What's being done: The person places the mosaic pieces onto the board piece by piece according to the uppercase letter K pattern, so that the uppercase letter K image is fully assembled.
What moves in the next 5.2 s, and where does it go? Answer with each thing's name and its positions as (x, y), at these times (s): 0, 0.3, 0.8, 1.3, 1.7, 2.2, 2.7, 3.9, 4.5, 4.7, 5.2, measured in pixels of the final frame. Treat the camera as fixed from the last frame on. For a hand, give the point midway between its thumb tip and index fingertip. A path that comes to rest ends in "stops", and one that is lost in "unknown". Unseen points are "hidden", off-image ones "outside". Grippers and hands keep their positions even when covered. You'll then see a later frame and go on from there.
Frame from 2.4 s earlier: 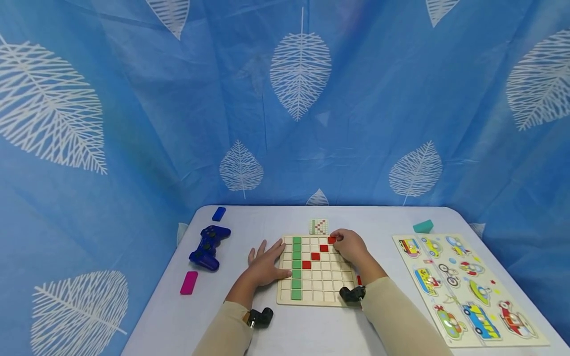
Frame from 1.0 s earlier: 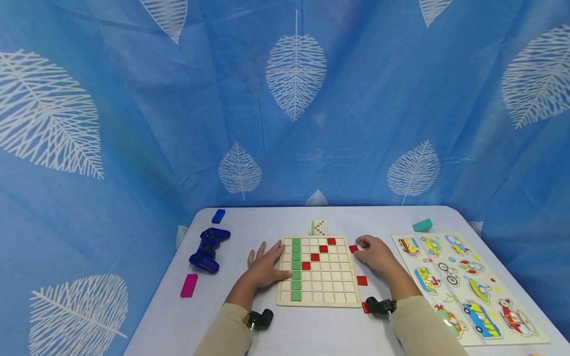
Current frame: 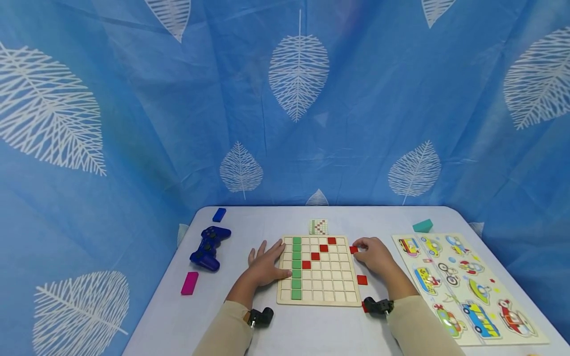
red square tile: (354, 249) (355, 248) (342, 249) (322, 265) (319, 271) stops
right hand: (356, 253) (358, 252) (343, 253) (323, 269) (320, 274) (318, 276) (318, 276) (362, 275) stops

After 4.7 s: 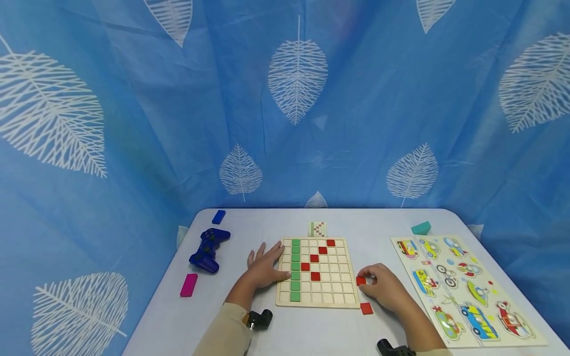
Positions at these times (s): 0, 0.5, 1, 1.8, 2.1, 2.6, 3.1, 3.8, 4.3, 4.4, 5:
red square tile: (361, 281) (360, 276) (336, 276) (327, 285) stops
red square tile: (366, 309) (366, 309) (366, 309) (366, 309) (366, 309) (366, 309) (366, 309) (367, 308) (366, 308) (366, 308) (350, 294)
right hand: (361, 283) (359, 281) (336, 280) (328, 289) (328, 291) (329, 290) (346, 283) (365, 311) (366, 313) (366, 313) (349, 299)

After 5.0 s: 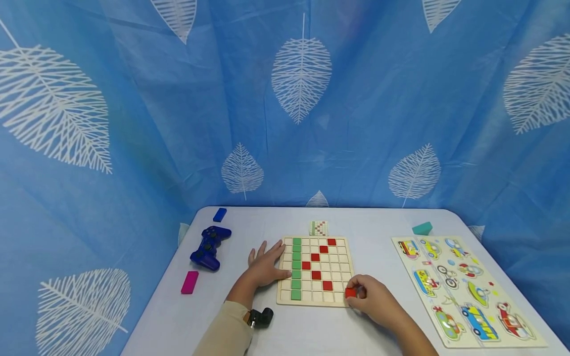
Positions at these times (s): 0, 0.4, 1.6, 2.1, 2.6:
red square tile: (351, 293) (339, 295) stops
right hand: (350, 298) (339, 302) stops

